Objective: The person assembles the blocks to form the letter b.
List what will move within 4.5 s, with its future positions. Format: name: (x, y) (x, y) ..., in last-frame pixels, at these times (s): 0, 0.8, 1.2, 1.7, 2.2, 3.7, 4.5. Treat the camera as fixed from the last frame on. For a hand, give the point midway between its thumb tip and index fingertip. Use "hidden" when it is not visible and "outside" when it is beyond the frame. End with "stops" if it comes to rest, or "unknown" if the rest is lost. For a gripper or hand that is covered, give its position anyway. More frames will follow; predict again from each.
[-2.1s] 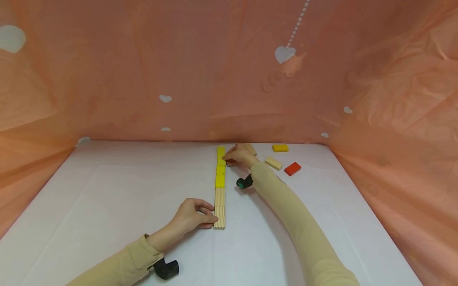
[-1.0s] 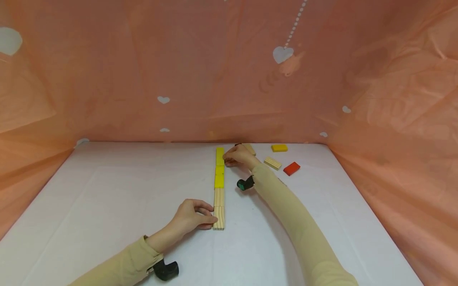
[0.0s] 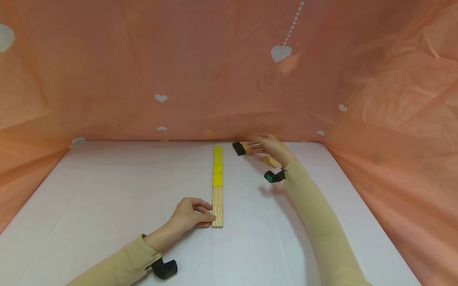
right hand: (248, 138) (273, 146) (273, 151) (267, 158) (266, 161) (268, 164) (262, 164)

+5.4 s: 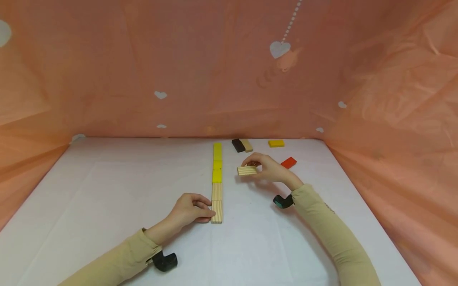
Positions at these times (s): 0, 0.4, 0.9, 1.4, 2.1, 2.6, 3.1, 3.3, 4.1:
striped natural wood block: (247, 170) (240, 175) (234, 179) (232, 178) stops
right hand: (243, 172) (235, 177) (230, 179) (228, 179) stops

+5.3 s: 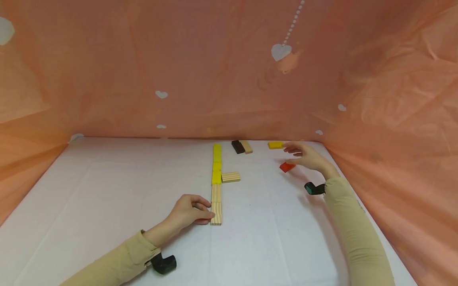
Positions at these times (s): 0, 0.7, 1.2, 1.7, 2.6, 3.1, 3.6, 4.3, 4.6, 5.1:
red block: (287, 166) (288, 165) (287, 165) (286, 165) (285, 163) (277, 163) (268, 168) (257, 178) (254, 179) (251, 177)
right hand: (282, 154) (283, 163) (283, 164) (283, 167) (280, 165) (272, 165) (263, 170) (252, 180) (249, 181) (246, 179)

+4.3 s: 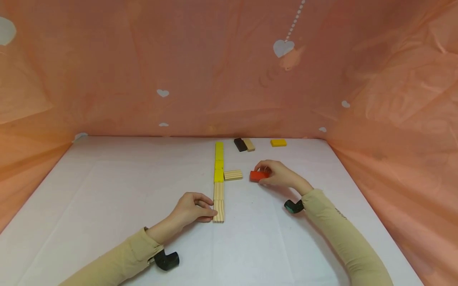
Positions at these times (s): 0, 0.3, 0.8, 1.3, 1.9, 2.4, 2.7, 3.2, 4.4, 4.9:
right hand: (255, 178) (251, 179) (249, 177) (247, 177) (248, 178) (251, 179) (251, 179) (252, 177) (253, 140) (240, 141)

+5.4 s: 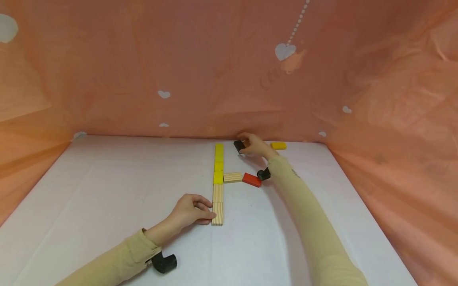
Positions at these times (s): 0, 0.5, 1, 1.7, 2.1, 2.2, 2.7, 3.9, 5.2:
black block: (240, 147) (239, 147) (235, 148) (235, 148) (234, 149) (234, 149) (237, 146) (267, 176) (264, 195)
right hand: (235, 145) (235, 145) (234, 147) (232, 148) (232, 150) (231, 150) (235, 147) (265, 174) (263, 193)

